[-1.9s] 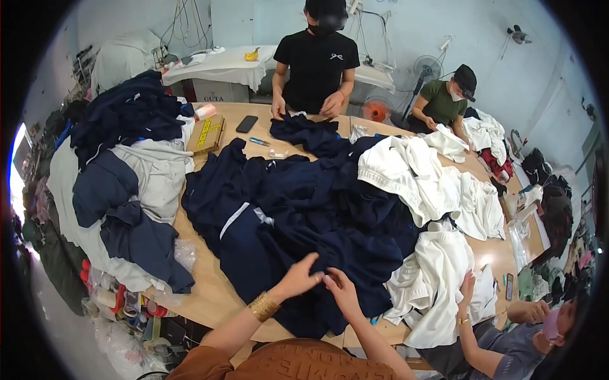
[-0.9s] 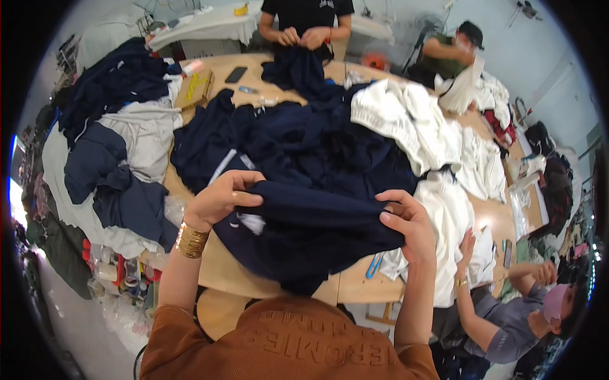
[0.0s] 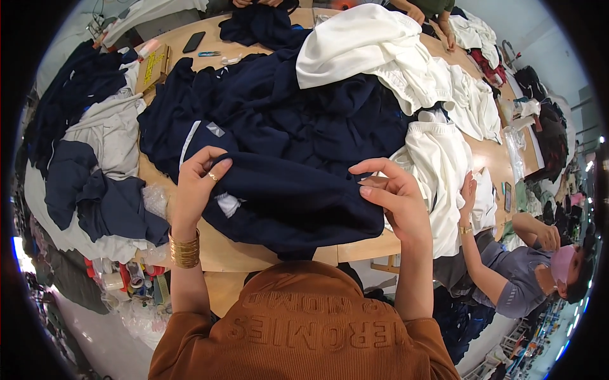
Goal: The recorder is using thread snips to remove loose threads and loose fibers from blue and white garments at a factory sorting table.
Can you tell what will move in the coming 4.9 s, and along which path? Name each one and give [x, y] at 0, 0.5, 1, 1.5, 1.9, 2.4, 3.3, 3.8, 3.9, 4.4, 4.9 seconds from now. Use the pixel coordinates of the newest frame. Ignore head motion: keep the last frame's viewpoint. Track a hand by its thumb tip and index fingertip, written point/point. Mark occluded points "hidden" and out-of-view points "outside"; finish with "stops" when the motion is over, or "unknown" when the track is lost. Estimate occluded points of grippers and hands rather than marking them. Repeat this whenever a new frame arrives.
navy blue garment: [295, 201] [284, 235] [300, 205] [300, 217] [306, 216] [306, 210] [203, 203] [259, 201] [259, 201] [278, 210] [274, 200]
left hand: [228, 160]/[229, 159] [271, 228]/[265, 218] [252, 202]/[257, 205] [253, 200]/[258, 201] [268, 232]/[268, 213] [252, 220]/[252, 214] [95, 202]/[72, 192] [146, 188]/[144, 181] [153, 186]/[151, 180] [285, 165]/[280, 149] [235, 148]/[261, 155]
right hand: [365, 192]/[357, 168] [289, 224]/[291, 210] [354, 136]/[351, 147] [378, 168]/[374, 168] [359, 165]/[357, 172] [394, 155]/[387, 157] [322, 222]/[321, 220] [371, 149]/[372, 142] [378, 158]/[379, 152] [304, 196]/[312, 194] [285, 247]/[286, 243]

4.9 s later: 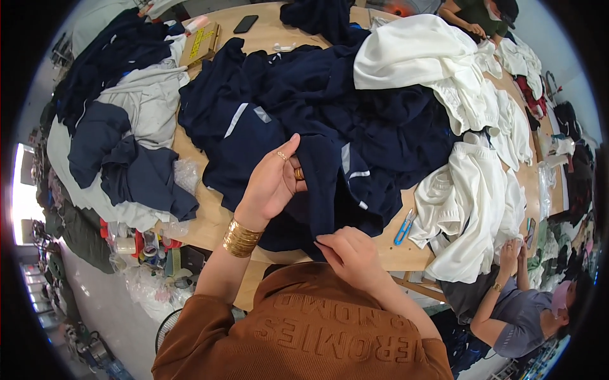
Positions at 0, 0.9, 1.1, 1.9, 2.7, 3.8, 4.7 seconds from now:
navy blue garment: [319, 195] [325, 201] [323, 205] [326, 201] [332, 203] [334, 199] [336, 199]
blue thread snips: [404, 227] [403, 233] [407, 232] [348, 241] [370, 228] [371, 224] [370, 223]
left hand: [290, 135]/[316, 147] [301, 169]/[313, 174] [304, 173]/[321, 180] [314, 170]/[327, 182] [330, 189]/[333, 172] [335, 202]/[333, 175] [339, 203]/[335, 176]
right hand: [322, 244]/[325, 240] [405, 225]/[417, 212] [419, 227]/[421, 219] [341, 218]/[336, 208] [349, 216]/[350, 206] [362, 229]/[377, 218] [360, 230]/[375, 216]

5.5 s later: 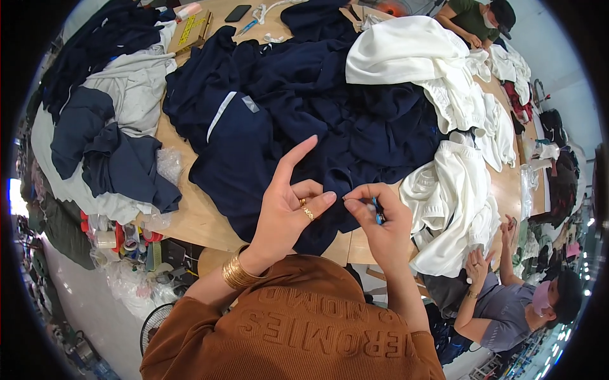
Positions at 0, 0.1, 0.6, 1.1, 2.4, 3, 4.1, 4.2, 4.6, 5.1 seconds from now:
navy blue garment: [328, 204] [326, 208] [317, 210] [317, 212] [312, 213] stops
blue thread snips: [377, 211] [373, 202] [374, 190] [353, 213] [357, 201] [355, 208] stops
left hand: [333, 196]/[317, 147] [331, 196]/[331, 161] [327, 206]/[333, 179] [324, 201]/[332, 172] [329, 191]/[329, 191] stops
right hand: [350, 202]/[355, 198] [345, 203]/[351, 195] [346, 190]/[349, 185] [338, 200]/[341, 190] [350, 210]/[362, 195] [345, 215]/[361, 207] [347, 215]/[365, 207] [346, 214]/[364, 206] [351, 215]/[370, 206] [346, 219]/[363, 206]

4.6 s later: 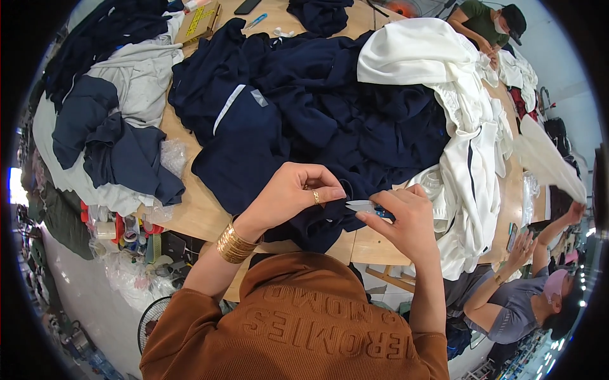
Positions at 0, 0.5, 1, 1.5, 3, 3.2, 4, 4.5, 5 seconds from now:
navy blue garment: [322, 217] [322, 216] [323, 215] [321, 215] [323, 196] [319, 201] [310, 196] [316, 201] [328, 203]
blue thread snips: [369, 208] [365, 210] [369, 203] [363, 207] [368, 170] [383, 159] [354, 178] [394, 174] [440, 171]
left hand: [343, 194]/[341, 194] [341, 193]/[341, 192] [341, 191]/[340, 191] [336, 189]/[336, 189] [309, 195]/[311, 178] [293, 197]/[309, 189] [293, 196]/[310, 185] [287, 182]/[299, 141] [307, 204]/[310, 192]
right hand: [360, 215]/[379, 207] [355, 219]/[372, 206] [357, 213]/[375, 205] [352, 212]/[368, 205] [340, 166]/[354, 176] [356, 162]/[369, 182] [341, 182]/[343, 156] [372, 177]/[374, 181] [416, 171]/[420, 173]

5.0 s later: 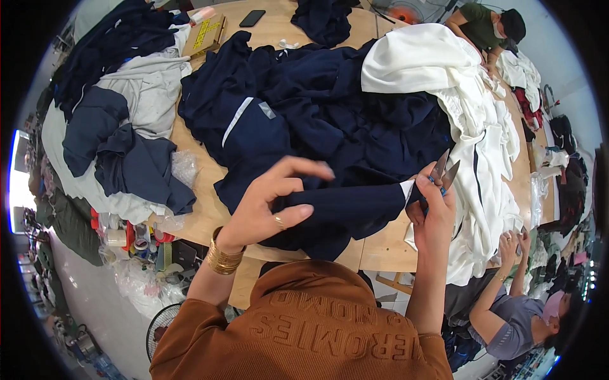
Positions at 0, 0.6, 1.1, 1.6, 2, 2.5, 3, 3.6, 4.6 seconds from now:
navy blue garment: [333, 211] [342, 215] [348, 218] [365, 224] [393, 243] [427, 252] [396, 245] [381, 245] [347, 219]
blue thread snips: [442, 177] [449, 193] [458, 199] [475, 221] [491, 235] [502, 225] [410, 228] [388, 221] [372, 213]
left hand: [312, 212]/[315, 201] [310, 205]/[328, 188] [318, 210]/[332, 202] [341, 221]/[338, 220] [380, 247]/[358, 246] [426, 251]/[409, 254] [402, 226]/[397, 228] [381, 212]/[379, 204] [323, 166]/[325, 179]
right hand: [419, 177]/[422, 180] [427, 191]/[432, 192] [437, 197]/[441, 198] [456, 215]/[459, 219] [479, 229]/[479, 232] [493, 224]/[494, 224] [409, 230]/[417, 213] [397, 228]/[403, 221] [379, 225]/[381, 214]

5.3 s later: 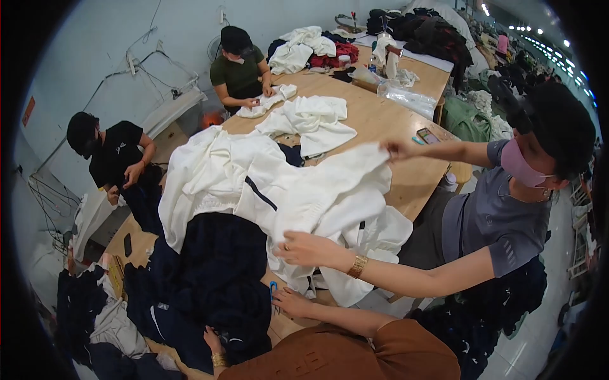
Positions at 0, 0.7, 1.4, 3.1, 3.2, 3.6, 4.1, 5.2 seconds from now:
navy blue garment: [233, 328] [230, 329] [225, 312] [182, 319] [180, 325] [174, 331] [170, 324] [144, 341]
white shorts: [338, 195] [340, 212] [295, 233] [191, 195] [173, 209] [148, 236] [127, 252] [129, 247]
left hand: [205, 323]/[213, 329] [187, 297]/[197, 305] [235, 248]/[215, 235] [106, 237]/[110, 241] [93, 246]/[99, 250] [91, 274]/[95, 278] [88, 281]/[85, 279] [116, 328]/[104, 316]
right hand: [284, 309]/[274, 302] [360, 205]/[351, 187] [221, 235]/[217, 232] [216, 42]/[212, 42] [189, 53]/[186, 53] [141, 85]/[142, 84] [89, 136]/[84, 137] [122, 308]/[119, 303]

